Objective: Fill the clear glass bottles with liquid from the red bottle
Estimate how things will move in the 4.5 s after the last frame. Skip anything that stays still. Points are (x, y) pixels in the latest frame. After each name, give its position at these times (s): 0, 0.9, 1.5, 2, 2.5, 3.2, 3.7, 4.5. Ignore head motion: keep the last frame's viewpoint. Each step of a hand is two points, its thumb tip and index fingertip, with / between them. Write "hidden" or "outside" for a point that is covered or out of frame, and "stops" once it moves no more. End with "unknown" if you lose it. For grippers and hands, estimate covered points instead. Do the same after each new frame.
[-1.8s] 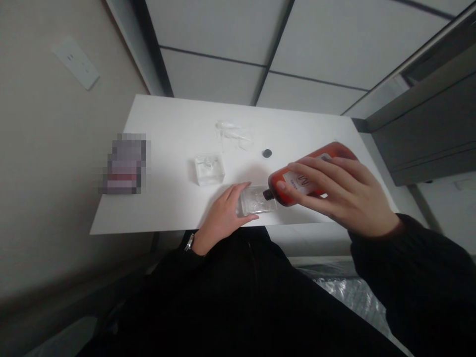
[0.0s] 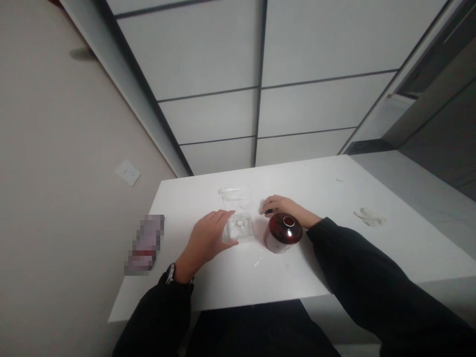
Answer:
red bottle: (283, 232) (281, 229) (280, 227) (272, 227) stops
black bottle cap: (269, 211) (286, 221) (285, 219) (278, 205) stops
clear plastic pump top: (232, 190) (232, 190) (232, 190) (227, 187) (221, 184) (195, 219) (195, 215) (209, 224)
left hand: (234, 240)/(234, 214) (293, 245)/(285, 217) (288, 241)/(282, 216) (234, 188)/(237, 178) (221, 186)/(222, 182) (196, 224)/(195, 219) (195, 226)/(196, 214) (223, 248)/(212, 226)
right hand: (265, 213)/(261, 213) (286, 227)/(288, 221) (279, 231)/(289, 220) (274, 208)/(274, 204) (296, 209)/(292, 187) (213, 206)/(205, 200) (198, 218)/(188, 210) (214, 238)/(212, 225)

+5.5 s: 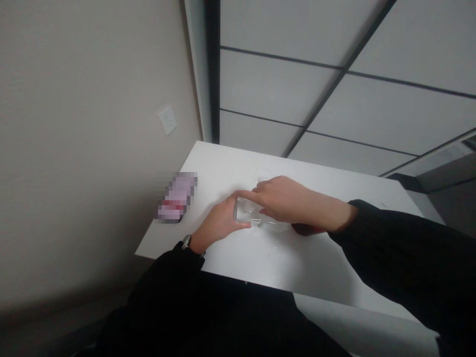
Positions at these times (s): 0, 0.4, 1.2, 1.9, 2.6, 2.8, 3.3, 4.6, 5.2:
clear square glass bottle: (275, 224) (275, 224) (275, 224) (277, 212) (277, 215) stops
clear plastic pump top: hidden hidden (266, 178) (302, 184) (282, 206) (279, 205) (280, 204) (277, 206) (278, 212)
left hand: (250, 224)/(245, 199) (250, 223)/(243, 202) (254, 232)/(249, 185) (270, 226)/(271, 198) (273, 225)/(272, 197) (273, 226)/(271, 196) (274, 226)/(273, 193) (272, 226)/(274, 191) (182, 202)/(181, 187)
right hand: (261, 207)/(238, 195) (251, 207)/(249, 201) (268, 187)/(260, 179) (296, 196)/(290, 189) (295, 211)/(281, 216) (283, 213)/(279, 208) (288, 210)/(276, 202) (283, 209)/(280, 211) (348, 220)/(337, 208)

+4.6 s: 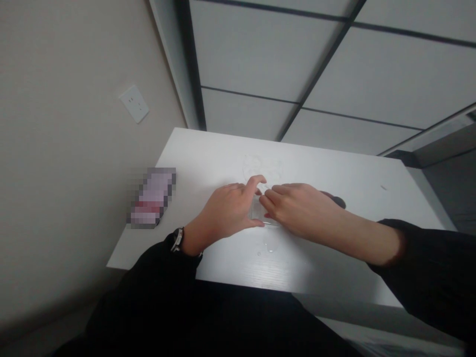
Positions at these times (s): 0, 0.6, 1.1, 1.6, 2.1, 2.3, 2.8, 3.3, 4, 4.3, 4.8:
red bottle: (310, 220) (310, 220) (310, 220) (317, 214) (311, 212) (306, 205) stops
black bottle cap: (338, 202) (338, 202) (338, 202) (331, 203) (324, 200) (322, 192) stops
clear square glass bottle: (263, 212) (266, 213) (266, 213) (266, 213) (274, 211) (270, 206) stops
clear square glass bottle: hidden (233, 212) (233, 212) (233, 208) (249, 203) (245, 197) (241, 200) stops
clear plastic pump top: hidden (232, 206) (232, 206) (233, 203) (251, 198) (247, 193) (243, 195) stops
clear plastic pump top: (266, 201) (268, 207) (268, 207) (268, 207) (277, 204) (273, 200) stops
white tissue: (263, 166) (263, 166) (263, 166) (263, 166) (263, 166) (263, 166) (263, 166) (264, 167) (292, 237) (276, 234) (251, 236)
left hand: (261, 224)/(263, 183) (152, 207)/(148, 188) (141, 219)/(136, 201) (237, 229)/(225, 184) (258, 221)/(250, 159) (259, 213)/(249, 153) (244, 158)/(243, 145) (233, 145)/(235, 144) (240, 194)/(239, 173) (215, 186)/(216, 176) (221, 189)/(222, 180)
right hand: (273, 205)/(270, 206) (349, 221)/(335, 203) (371, 236)/(357, 236) (308, 231)/(323, 200) (298, 225)/(307, 194) (298, 221)/(306, 191) (325, 190)/(314, 180) (275, 175)/(262, 170) (257, 285)/(276, 240) (249, 270)/(262, 233) (237, 285)/(242, 242)

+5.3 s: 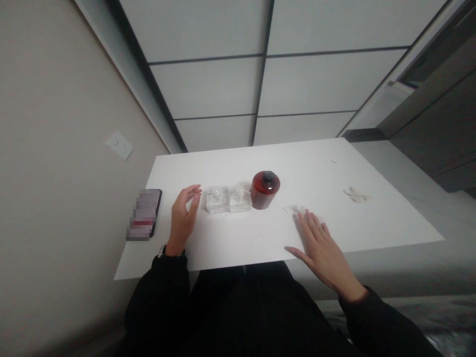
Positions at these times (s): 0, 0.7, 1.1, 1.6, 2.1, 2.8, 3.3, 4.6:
red bottle: (264, 189) (264, 189) (264, 189) (264, 189) (264, 189) (264, 189) (264, 189) (279, 168)
black bottle cap: (269, 178) (269, 178) (269, 178) (269, 178) (269, 178) (269, 178) (269, 178) (289, 147)
white tissue: (299, 213) (309, 215) (250, 225) (317, 210) (242, 229) (350, 181) (339, 150) (344, 165)
crumpled stained wipe: (356, 195) (356, 195) (356, 195) (356, 195) (356, 195) (358, 188) (347, 151) (349, 166)
left hand: (198, 194)/(199, 188) (199, 195)/(200, 188) (197, 195)/(194, 187) (199, 197)/(197, 188) (198, 194)/(195, 186) (199, 194)/(196, 188) (198, 194)/(194, 188) (230, 198)/(215, 162)
right hand: (287, 247)/(299, 215) (301, 249)/(307, 217) (245, 268)/(246, 229) (311, 240)/(318, 211) (243, 265)/(245, 229) (351, 189)/(350, 183) (341, 156)/(338, 150) (272, 181)/(275, 153)

